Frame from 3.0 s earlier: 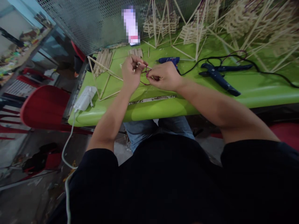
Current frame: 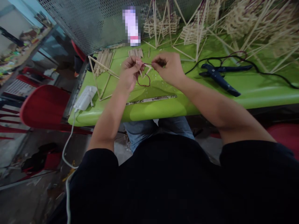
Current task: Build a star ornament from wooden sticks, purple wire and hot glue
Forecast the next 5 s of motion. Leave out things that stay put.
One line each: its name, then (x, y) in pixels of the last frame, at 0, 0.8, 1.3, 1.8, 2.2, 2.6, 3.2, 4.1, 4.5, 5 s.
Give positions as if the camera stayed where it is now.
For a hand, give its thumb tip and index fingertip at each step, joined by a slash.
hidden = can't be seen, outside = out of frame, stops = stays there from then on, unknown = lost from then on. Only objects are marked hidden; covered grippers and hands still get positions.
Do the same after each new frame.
small wooden stick frame with purple wire: (144, 68) (143, 68) (144, 67) (147, 63) (148, 59) (149, 62) (148, 63) stops
left hand: (141, 57)/(138, 64) (139, 56)/(137, 63) (140, 56)/(138, 63) (136, 52)/(140, 61) (137, 52)/(136, 64) (143, 56)/(141, 68) (145, 55)/(142, 69) (147, 60)/(144, 68) (148, 61)/(144, 68) (145, 60)/(143, 68)
right hand: (149, 65)/(152, 67) (159, 60)/(166, 60) (144, 68)/(152, 68) (147, 60)/(159, 65) (155, 55)/(160, 62) (153, 61)/(161, 64) (151, 60)/(163, 62) (149, 60)/(161, 60) (148, 59)/(160, 62) (150, 63)/(160, 65)

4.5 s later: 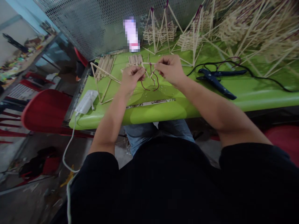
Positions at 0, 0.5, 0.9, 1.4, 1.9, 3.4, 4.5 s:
small wooden stick frame with purple wire: (148, 70) (148, 70) (148, 71) (146, 63) (144, 66) (147, 70) (141, 67)
left hand: (148, 66)/(144, 74) (145, 66)/(143, 73) (145, 66)/(141, 73) (132, 59)/(136, 68) (142, 63)/(139, 62) (147, 70)/(143, 73) (143, 68)/(135, 68)
right hand: (148, 64)/(159, 68) (149, 69)/(159, 71) (150, 73)/(156, 74) (149, 63)/(156, 68) (150, 69)/(149, 69) (153, 78)/(148, 75) (148, 66)/(156, 68)

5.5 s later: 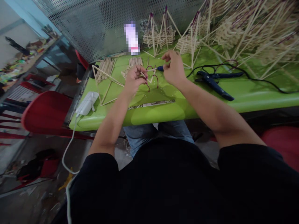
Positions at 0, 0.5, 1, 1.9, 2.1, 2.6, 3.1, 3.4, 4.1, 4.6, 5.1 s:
small wooden stick frame with purple wire: (149, 75) (145, 72) (146, 76) (143, 68) (141, 66) stops
blue hot glue gun: (162, 68) (167, 69) (169, 63) (175, 39) (166, 50) (159, 61) stops
left hand: (146, 81)/(144, 74) (142, 79)/(140, 70) (141, 75)/(141, 73) (140, 71)/(137, 72) (137, 67)/(136, 69) (139, 64)/(135, 68) stops
right hand: (160, 67)/(162, 62) (165, 75)/(171, 66) unknown

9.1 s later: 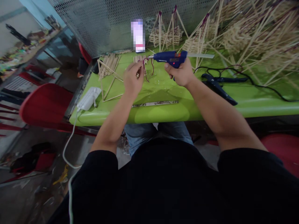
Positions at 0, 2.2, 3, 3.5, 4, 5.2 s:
left hand: (147, 64)/(145, 66) (148, 63)/(147, 69) (141, 60)/(142, 67) (141, 58)/(142, 69) (141, 60)/(142, 68) (145, 63)/(144, 68)
right hand: (161, 61)/(169, 68) (161, 61)/(165, 69) (158, 67)/(160, 66) unknown

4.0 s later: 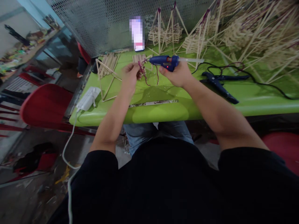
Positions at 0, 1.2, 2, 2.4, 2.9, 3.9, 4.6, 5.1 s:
small wooden stick frame with purple wire: (144, 63) (146, 64) (144, 62) (143, 62) (146, 64) (151, 70) (154, 74) (152, 72)
blue hot glue gun: hidden (170, 56) (169, 57) (200, 28) (175, 64) (181, 64) stops
left hand: (140, 58)/(141, 67) (144, 62)/(144, 67) (141, 58)/(142, 64) (137, 54)/(140, 64) (143, 59)/(140, 69) (151, 64)/(147, 74) (151, 68)/(147, 75) (147, 65)/(144, 75)

